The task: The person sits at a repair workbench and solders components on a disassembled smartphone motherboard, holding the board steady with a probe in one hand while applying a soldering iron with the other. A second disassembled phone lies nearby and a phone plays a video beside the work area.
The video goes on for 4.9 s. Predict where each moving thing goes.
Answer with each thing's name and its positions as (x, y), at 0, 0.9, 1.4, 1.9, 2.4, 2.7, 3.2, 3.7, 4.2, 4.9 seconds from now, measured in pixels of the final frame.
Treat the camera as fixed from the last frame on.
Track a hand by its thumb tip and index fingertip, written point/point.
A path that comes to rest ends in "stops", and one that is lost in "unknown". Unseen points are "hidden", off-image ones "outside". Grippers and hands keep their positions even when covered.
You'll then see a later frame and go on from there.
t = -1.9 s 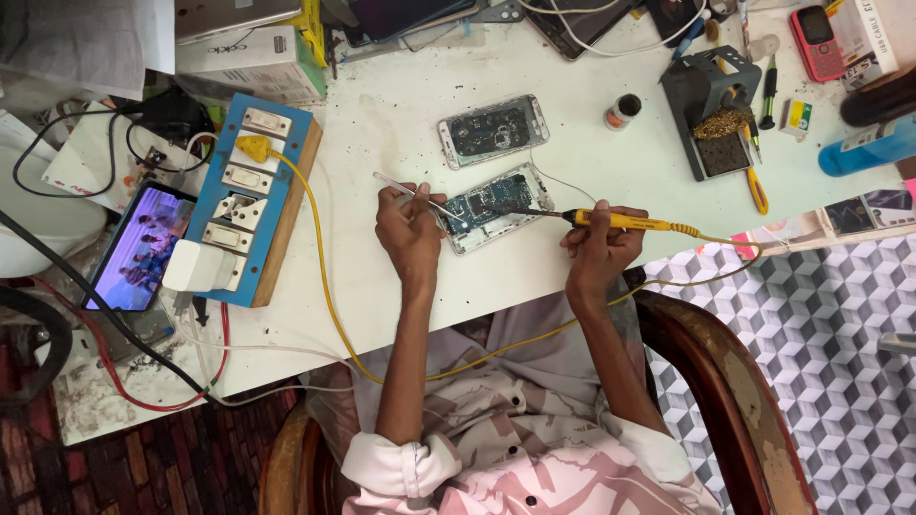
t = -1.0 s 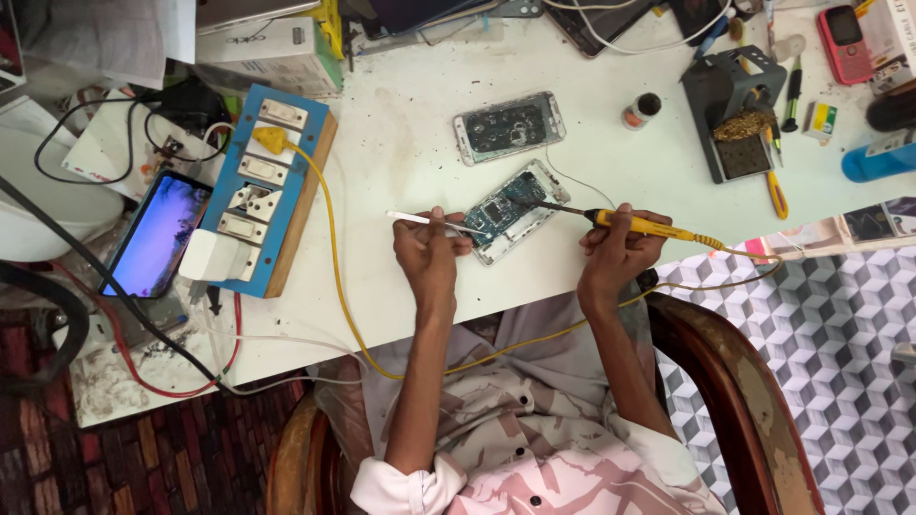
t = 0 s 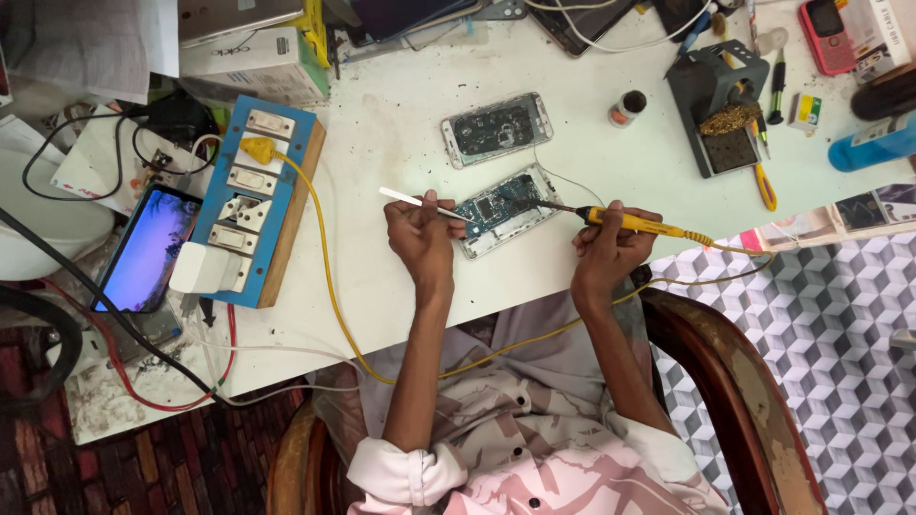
thin white probe tool: (424, 203) (446, 198) (459, 196) (451, 193) (391, 203) (383, 204) (393, 202) (400, 199) (417, 189) (420, 189)
left hand: (430, 192)/(424, 203) (415, 185)/(426, 197) (486, 258)/(453, 214) (474, 230)/(453, 207) (395, 190)/(402, 194) (390, 192)/(390, 193) (396, 189)/(400, 194) (399, 185)/(405, 196) (419, 180)/(423, 186) (433, 181)/(430, 183)

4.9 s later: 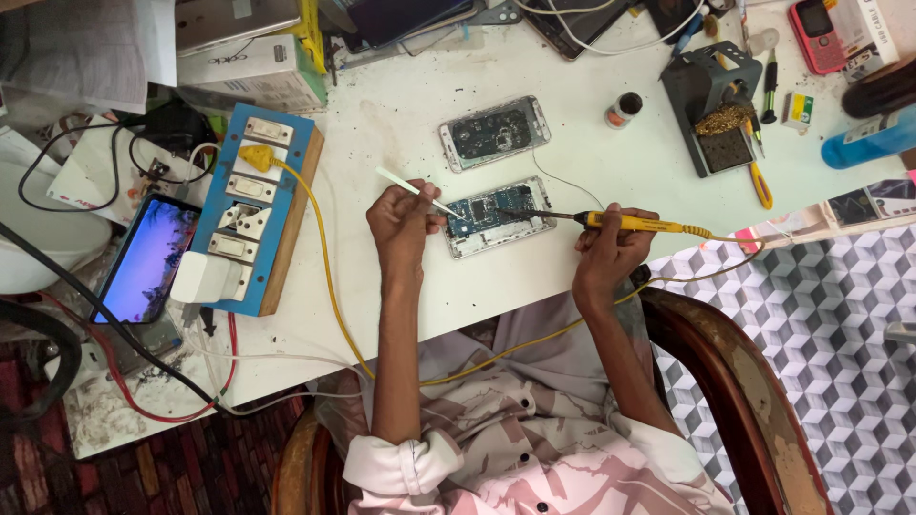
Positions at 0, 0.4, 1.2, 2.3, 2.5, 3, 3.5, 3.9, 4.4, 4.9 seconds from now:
yellow soldering iron: (624, 222) (633, 227) (629, 220) (620, 230) (614, 227) stops
thin white probe tool: (418, 193) (422, 192) (424, 194) (410, 211) (406, 208) (403, 197) (401, 202) (397, 211) stops
left hand: (431, 185)/(428, 187) (435, 187)/(428, 190) (440, 189)/(429, 191) (429, 210)/(418, 210) (421, 205)/(410, 203) (419, 194)/(410, 197) (416, 200)/(406, 201) (406, 204)/(402, 208) (415, 205)/(407, 209) (417, 204)/(411, 205)
right hand: (616, 205)/(618, 212) (631, 211)/(632, 216) (626, 201)/(620, 212) (619, 210)/(613, 224) (610, 209)/(605, 222) (605, 202)/(600, 215) (600, 204)/(600, 216) (594, 205)/(594, 217) (598, 204)/(598, 211) (600, 208)/(603, 220)

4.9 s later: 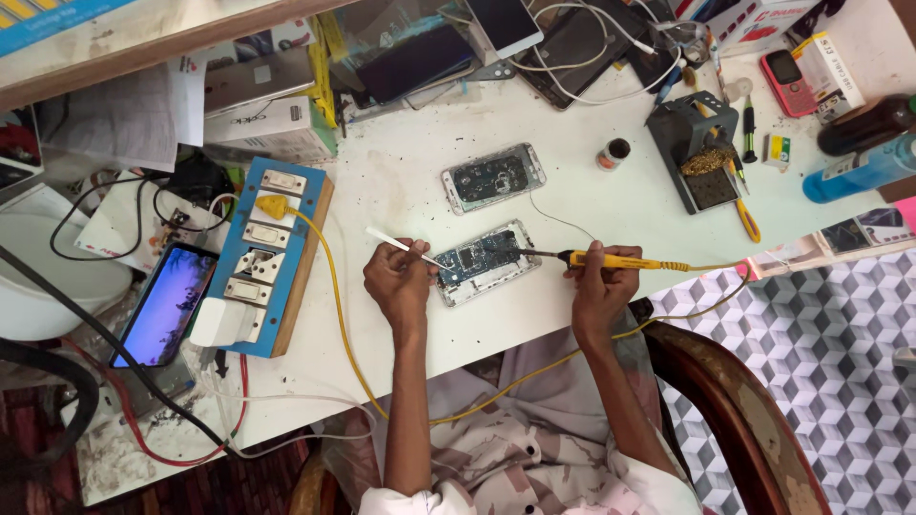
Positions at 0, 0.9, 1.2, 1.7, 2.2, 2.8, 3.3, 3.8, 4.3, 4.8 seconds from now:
left hand: (421, 243)/(415, 245) (426, 239)/(419, 243) (414, 243)/(415, 245) (418, 239)/(420, 241) (421, 255)/(425, 258) (429, 242)/(431, 243) (432, 246)/(436, 244) stops
right hand: (597, 244)/(601, 255) (603, 240)/(606, 251) (607, 248)/(609, 257) (609, 241)/(610, 250) (613, 250)/(612, 261) (617, 242)/(612, 253) (618, 243)/(616, 254) (614, 242)/(614, 252) stops

